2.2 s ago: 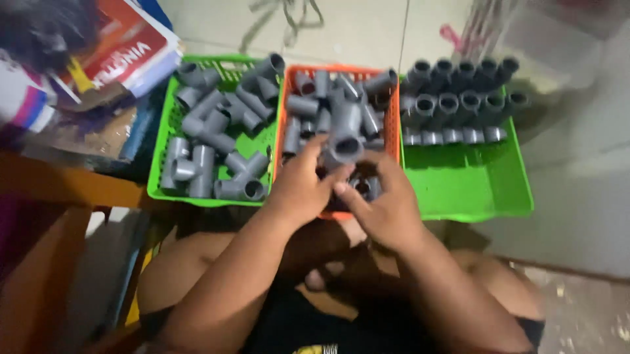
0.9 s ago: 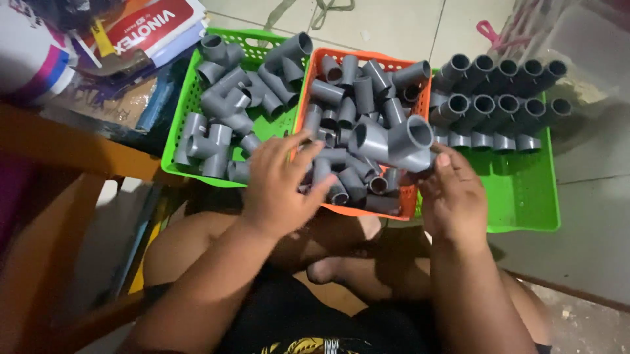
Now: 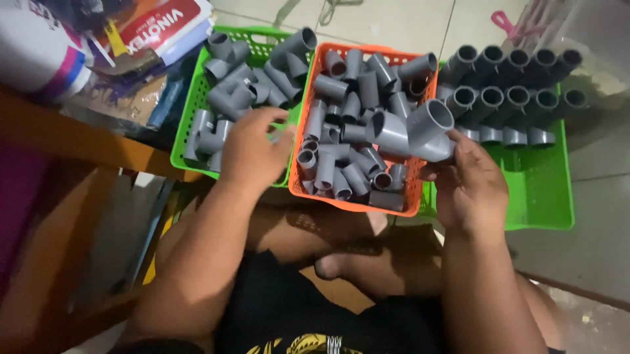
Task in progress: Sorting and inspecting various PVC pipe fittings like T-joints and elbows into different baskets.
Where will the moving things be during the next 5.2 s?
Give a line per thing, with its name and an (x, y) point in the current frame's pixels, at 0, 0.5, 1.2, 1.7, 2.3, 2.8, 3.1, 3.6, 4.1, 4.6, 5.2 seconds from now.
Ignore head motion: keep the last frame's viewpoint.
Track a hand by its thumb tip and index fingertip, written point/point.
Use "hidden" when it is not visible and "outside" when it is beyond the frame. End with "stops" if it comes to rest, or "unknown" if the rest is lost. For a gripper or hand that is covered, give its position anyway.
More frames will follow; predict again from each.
gray PVC T-joint: (409, 133) (418, 128) (433, 120) (436, 119) (428, 129) (415, 131) (408, 133) (397, 136) (375, 129) (374, 134) (368, 136)
short gray PVC pipe: (450, 150) (459, 148) (476, 140) (479, 139) (473, 140) (460, 140) (453, 140) (443, 140) (420, 139) (416, 144) (413, 146)
short gray PVC pipe: hidden hidden hidden hidden (366, 129) (354, 124) (347, 129) (337, 143) hidden hidden hidden
left hand: (292, 133)/(285, 117) (360, 152)/(360, 119) (339, 122)/(343, 117) (341, 128)/(352, 109) (371, 144)/(384, 113) (361, 137)/(372, 106) (355, 141)/(365, 112) (340, 160)/(345, 130) (358, 136)/(360, 117) (358, 146)/(359, 119) (348, 148)/(352, 119)
right hand: (466, 146)/(451, 130) (476, 145)/(464, 128) (498, 142)/(483, 125) (500, 136)/(485, 121) (486, 141)/(474, 122) (473, 138)/(464, 118) (467, 138)/(463, 116) (457, 137)/(451, 117) (415, 157)/(427, 118) (411, 155)/(415, 131) (409, 171)/(426, 126)

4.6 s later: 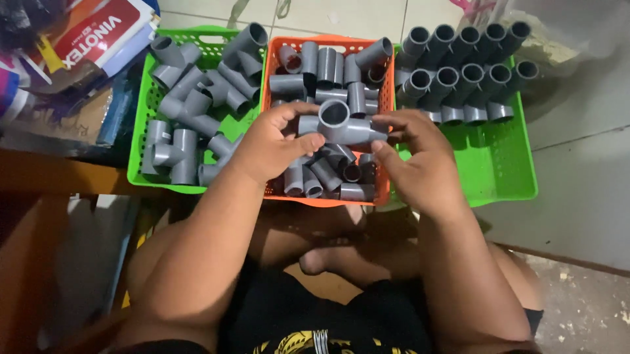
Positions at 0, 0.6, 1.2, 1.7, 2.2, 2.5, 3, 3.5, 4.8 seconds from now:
gray PVC T-joint: (335, 126) (329, 128) (328, 130) (329, 137) (330, 129) (333, 130) (327, 120) (322, 116) (319, 119)
short gray PVC pipe: (378, 131) (375, 134) (377, 140) (371, 153) (375, 143) (376, 144) (369, 135) (364, 125) (363, 126)
left hand: (321, 140)/(319, 112) (312, 143)/(313, 112) (312, 147)/(314, 116) (317, 150)/(318, 119) (318, 140)/(317, 115) (317, 140)/(317, 115) (304, 122)/(309, 105) (301, 116)/(305, 104) (304, 124)/(299, 106)
right hand: (374, 143)/(374, 119) (374, 159)/(384, 112) (380, 151)/(385, 111) (401, 127)/(391, 113) (401, 301)/(406, 249) outside (378, 160)/(377, 123) (370, 144)/(378, 99) (396, 125)/(366, 157)

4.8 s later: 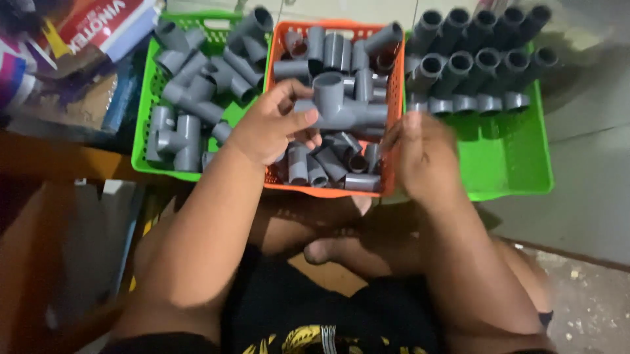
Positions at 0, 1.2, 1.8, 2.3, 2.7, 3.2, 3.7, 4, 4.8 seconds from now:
gray PVC T-joint: (331, 108) (335, 116) (336, 119) (334, 115) (339, 100) (341, 87) (347, 119) (344, 117) (332, 129)
short gray PVC pipe: (376, 116) (380, 125) (378, 132) (375, 134) (379, 125) (346, 125) (303, 129) (311, 121) (292, 121)
left hand: (315, 113)/(310, 94) (319, 118)/(315, 102) (321, 121)/(317, 102) (319, 114)/(314, 100) (325, 117)/(314, 71) (351, 130)/(315, 50) (336, 143)/(336, 100) (304, 84)/(309, 109) (266, 88)/(293, 112)
right hand: (412, 116)/(378, 148) (379, 143)/(383, 109) (391, 120)/(386, 145) (372, 152)/(372, 124) (371, 143)/(383, 114) (339, 157)/(352, 138) (364, 138)/(372, 96) (359, 140)/(369, 105) (358, 160)/(350, 117)

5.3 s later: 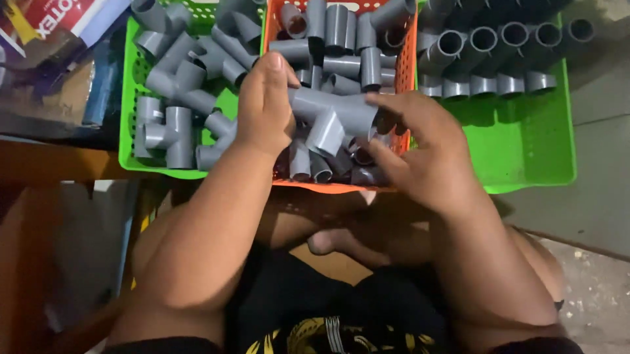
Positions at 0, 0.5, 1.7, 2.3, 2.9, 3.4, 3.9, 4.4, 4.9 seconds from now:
gray PVC T-joint: (335, 116) (344, 114) (334, 91) (342, 106) (368, 92) (371, 99) (359, 105) (345, 114) (347, 118)
short gray PVC pipe: (292, 99) (300, 104) (292, 94) (303, 85) (315, 76) (318, 89) (307, 94) (301, 96) (295, 98)
left hand: (273, 64)/(294, 86) (286, 66)/(302, 87) (279, 56)/(295, 73) (289, 57)/(303, 71) (313, 73)/(312, 93) (307, 75)/(322, 68) (316, 91)/(316, 81) (291, 82)/(303, 92) (265, 72)/(295, 101)
right hand: (369, 148)/(367, 98) (372, 130)/(386, 137) (369, 138)/(381, 83) (364, 135)/(377, 88) (392, 123)/(404, 72) (395, 116)/(401, 80) (384, 122)/(389, 81) (375, 138)/(382, 82) (402, 115)/(394, 65)

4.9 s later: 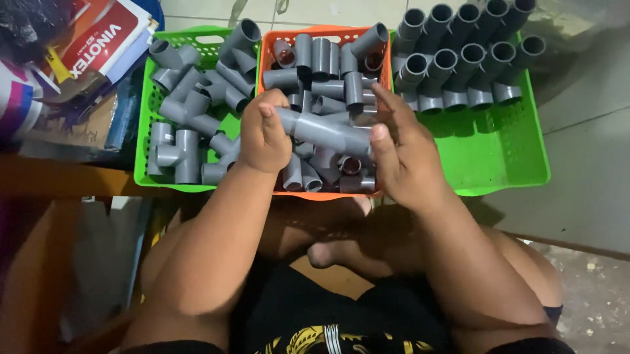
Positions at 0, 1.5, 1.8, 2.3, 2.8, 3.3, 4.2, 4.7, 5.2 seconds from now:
gray PVC T-joint: (333, 136) (334, 130) (324, 126) (332, 123) (354, 151) (360, 133) (371, 125) (356, 129) (343, 109)
short gray PVC pipe: (286, 121) (293, 119) (281, 114) (288, 113) (299, 109) (305, 96) (320, 112) (319, 118) (299, 100)
left hand: (259, 100)/(288, 124) (268, 96)/(296, 110) (254, 92)/(290, 116) (256, 82)/(284, 119) (264, 89)/(296, 103) (304, 99)/(293, 88) (320, 122)/(316, 101) (325, 127)/(324, 97) (302, 110)/(302, 84)
right hand: (379, 130)/(370, 89) (379, 119)/(370, 100) (340, 157)/(355, 103) (342, 153)/(361, 106) (334, 161)/(339, 135) (357, 146)/(367, 138) (393, 125)/(392, 97) (379, 122)/(379, 104) (361, 141)/(366, 97)

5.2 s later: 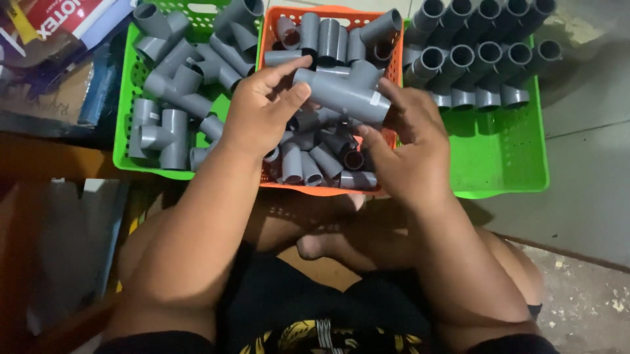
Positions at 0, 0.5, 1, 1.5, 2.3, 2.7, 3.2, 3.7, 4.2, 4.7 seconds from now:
gray PVC T-joint: (351, 95) (352, 96) (363, 88) (360, 99) (359, 105) (360, 94) (357, 90) (359, 110) (360, 102) (360, 89)
short gray PVC pipe: (304, 81) (305, 78) (311, 84) (311, 87) (311, 90) (309, 89) (305, 86) (312, 96) (310, 91) (309, 90)
left hand: (306, 92)/(307, 63) (310, 90)/(308, 60) (317, 96)/(309, 69) (322, 99)/(315, 69) (324, 99)/(320, 70) (318, 96)/(316, 74) (314, 87)/(312, 67) (322, 99)/(318, 81) (317, 92)/(315, 76) (314, 91)/(310, 73)
right hand: (368, 131)/(380, 84) (373, 132)/(395, 77) (389, 117)/(408, 74) (414, 94)/(393, 128) (402, 104)/(392, 117) (390, 116)/(401, 81) (386, 114)/(401, 67) (407, 98)/(392, 133) (394, 114)/(400, 89) (391, 116)/(402, 78)

